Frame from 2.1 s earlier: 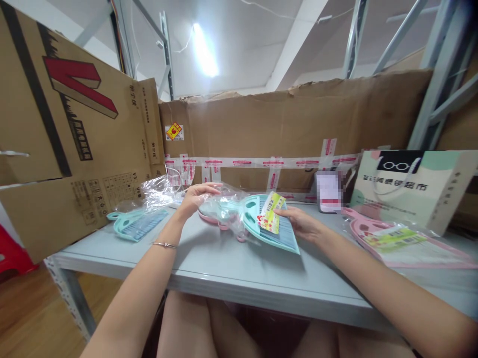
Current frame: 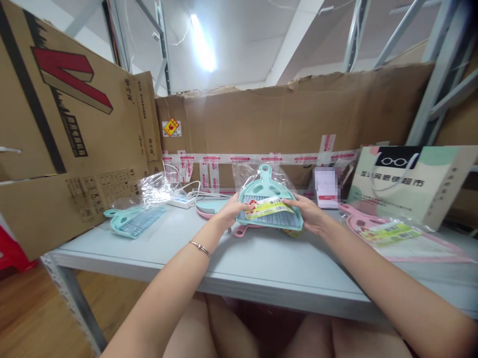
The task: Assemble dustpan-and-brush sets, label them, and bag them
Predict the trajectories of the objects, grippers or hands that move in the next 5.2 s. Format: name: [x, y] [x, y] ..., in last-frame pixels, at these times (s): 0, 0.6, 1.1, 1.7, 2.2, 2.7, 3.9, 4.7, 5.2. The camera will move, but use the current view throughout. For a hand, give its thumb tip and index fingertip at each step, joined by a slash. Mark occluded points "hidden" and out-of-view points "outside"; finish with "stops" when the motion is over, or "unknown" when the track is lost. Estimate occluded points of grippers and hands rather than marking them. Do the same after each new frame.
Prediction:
teal dustpan-and-brush set with label: [269, 202] [265, 206] [265, 205] [268, 206] [259, 200] [257, 198] [261, 202] [268, 220] [264, 214]
clear plastic bag: [265, 192] [262, 199] [262, 202] [265, 203] [258, 199] [256, 198] [260, 202] [268, 221] [264, 217]
left hand: [256, 209]/[253, 197] [249, 200]/[247, 202] [247, 204]/[246, 201] [250, 204]/[249, 204] [241, 199]/[242, 198] [239, 200]/[239, 196] [252, 209]/[250, 207] [250, 236]/[247, 217] [243, 237]/[233, 232]
right hand: [280, 202]/[278, 195] [273, 209]/[274, 203] [282, 201]/[275, 199] [286, 202]/[289, 202] [279, 209]/[269, 191] [274, 202]/[272, 194] [277, 206]/[277, 203] [288, 224]/[288, 225] [288, 230]/[290, 233]

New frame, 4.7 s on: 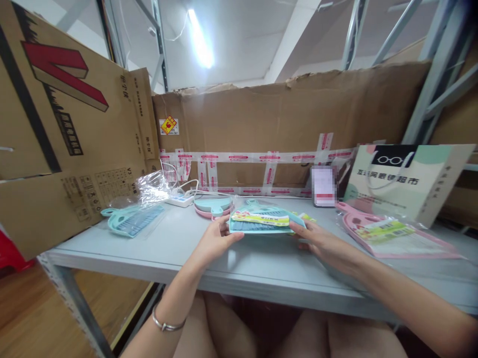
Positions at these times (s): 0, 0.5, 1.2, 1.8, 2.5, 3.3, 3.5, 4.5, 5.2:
teal dustpan-and-brush set with label: [265, 219] [261, 212] [261, 224] [266, 228] [266, 230] [267, 231] [266, 232] [255, 204] [368, 202]
clear plastic bag: [265, 220] [261, 215] [261, 227] [266, 232] [266, 231] [267, 232] [266, 232] [255, 206] [368, 204]
left hand: [247, 235]/[245, 216] [240, 235]/[231, 231] [240, 240]/[233, 244] [238, 250]/[243, 254] [244, 241]/[238, 252] [243, 241]/[237, 251] [239, 237]/[231, 247] [234, 224]/[237, 211] [238, 203]/[236, 203]
right hand: [285, 223]/[284, 223] [284, 228]/[287, 231] [284, 229]/[289, 237] [297, 260]/[301, 250] [290, 238]/[293, 246] [298, 241]/[304, 251] [290, 236]/[301, 246] [279, 214]/[278, 204] [401, 200]/[406, 202]

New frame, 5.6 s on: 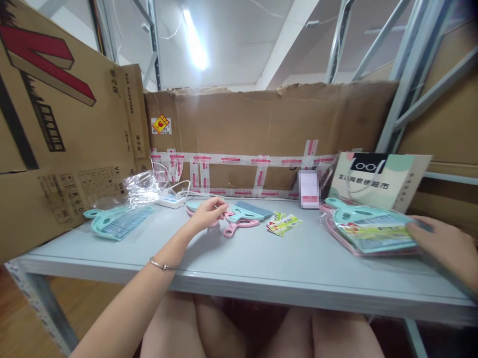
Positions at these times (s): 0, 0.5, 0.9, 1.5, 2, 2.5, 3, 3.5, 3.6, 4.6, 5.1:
teal dustpan-and-brush set with label: [370, 227] [359, 226] [368, 229] stops
clear plastic bag: [370, 228] [359, 227] [368, 230] stops
teal dustpan: [196, 205] [196, 205] [200, 205] [238, 195] [266, 226] [256, 216] [256, 229] [258, 228] [256, 227] [253, 222] [255, 222]
teal hand brush: [248, 212] [248, 212] [248, 212] [248, 212] hidden hidden hidden hidden [272, 188] [252, 215] [253, 215]
left hand: [230, 206]/[227, 209] [223, 200]/[224, 202] [226, 202]/[226, 203] [223, 198]/[230, 197] [246, 200]/[249, 208] [244, 199]/[246, 201] [240, 210]/[248, 211] [241, 208]/[250, 207] [241, 207]/[250, 207] [250, 195]/[246, 204] [252, 202]/[249, 205]
right hand: [407, 224]/[403, 224] [385, 226]/[393, 217] [334, 188]/[332, 185] [295, 192]/[292, 190] [270, 212]/[262, 209] [262, 205]/[259, 202] unknown

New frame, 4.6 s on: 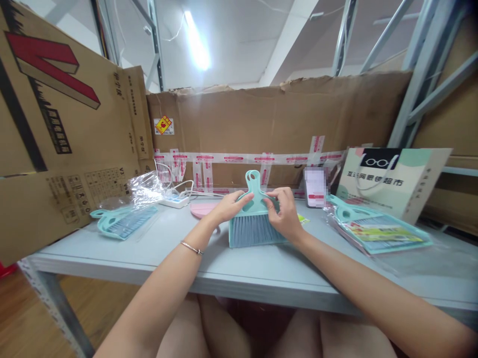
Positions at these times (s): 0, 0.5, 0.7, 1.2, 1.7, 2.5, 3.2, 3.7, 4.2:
teal dustpan: [256, 221] [258, 221] [258, 220] [267, 226] [272, 235] [270, 236] [267, 234] [254, 218] [254, 219]
teal hand brush: [255, 214] [256, 214] [257, 213] [265, 219] [271, 227] [268, 229] [266, 226] [254, 213] [253, 214]
yellow-green paper label: hidden hidden hidden hidden hidden hidden hidden [292, 224] [290, 183]
left hand: [253, 194]/[249, 203] [255, 201]/[252, 204] [254, 201]/[252, 206] [255, 205]/[254, 209] [261, 212]/[261, 216] [261, 214]/[259, 218] [259, 212]/[260, 211] [247, 201]/[244, 203] [249, 202]/[244, 201]
right hand: [267, 200]/[266, 198] [266, 199]/[267, 200] [268, 198]/[270, 200] [266, 192]/[266, 190] [264, 198]/[263, 201] [264, 202]/[261, 202] [266, 195]/[262, 197] [293, 222]/[303, 215] [303, 184]/[304, 189]

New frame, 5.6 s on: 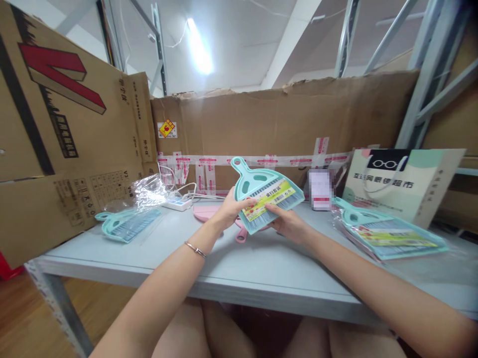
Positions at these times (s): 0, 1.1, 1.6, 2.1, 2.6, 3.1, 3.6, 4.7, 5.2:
teal dustpan: [265, 197] [266, 199] [266, 203] [274, 194] [268, 197] [258, 206] [259, 216] [255, 199] [255, 192]
teal hand brush: [262, 192] [263, 194] [262, 197] [270, 188] [264, 192] [255, 200] [256, 209] [254, 195] [253, 187]
yellow-green paper label: [270, 200] [271, 201] [271, 201] [280, 195] [272, 199] [258, 210] [257, 215] [257, 196] [257, 193]
clear plastic bag: [150, 191] [186, 179] [244, 170] [245, 176] [247, 179] [249, 185] [255, 205] [254, 202] [253, 196]
left hand: [261, 202]/[255, 188] [205, 183]/[198, 171] [241, 198]/[246, 184] [244, 206]/[250, 192] [250, 204]/[248, 200] [248, 220]/[242, 200] [244, 214]/[242, 212] [247, 212]/[233, 190] [243, 205]/[237, 199]
right hand: [265, 205]/[259, 201] [267, 206]/[265, 201] [268, 206]/[265, 198] [274, 202]/[275, 194] [264, 207]/[262, 200] [272, 202]/[271, 203] [267, 212]/[267, 212] unknown

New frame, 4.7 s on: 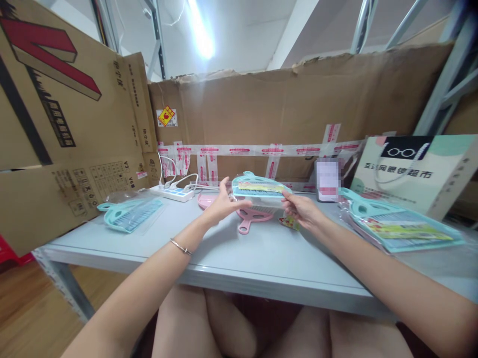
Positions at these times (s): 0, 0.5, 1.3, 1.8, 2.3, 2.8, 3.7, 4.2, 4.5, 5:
teal dustpan: [259, 189] [259, 182] [258, 175] [259, 183] [262, 194] [268, 197] [262, 192] [374, 181] [376, 194] [379, 215]
teal hand brush: [258, 185] [257, 177] [257, 169] [258, 177] [262, 188] [268, 191] [261, 185] [369, 175] [370, 187] [373, 209]
yellow-green paper label: [261, 186] [261, 183] [259, 180] [260, 192] [261, 202] [267, 207] [261, 200] [379, 184] [380, 197] [382, 220]
clear plastic bag: [259, 191] [259, 185] [258, 179] [259, 186] [262, 195] [268, 198] [262, 193] [373, 184] [376, 196] [379, 216]
left hand: [251, 203]/[236, 181] [246, 195]/[240, 189] [239, 191]/[231, 191] [239, 205]/[230, 205] [240, 209]/[229, 208] [241, 218]/[238, 211] [245, 208]/[245, 197] [237, 195]/[239, 198] [242, 196]/[242, 201] [242, 196]/[241, 202]

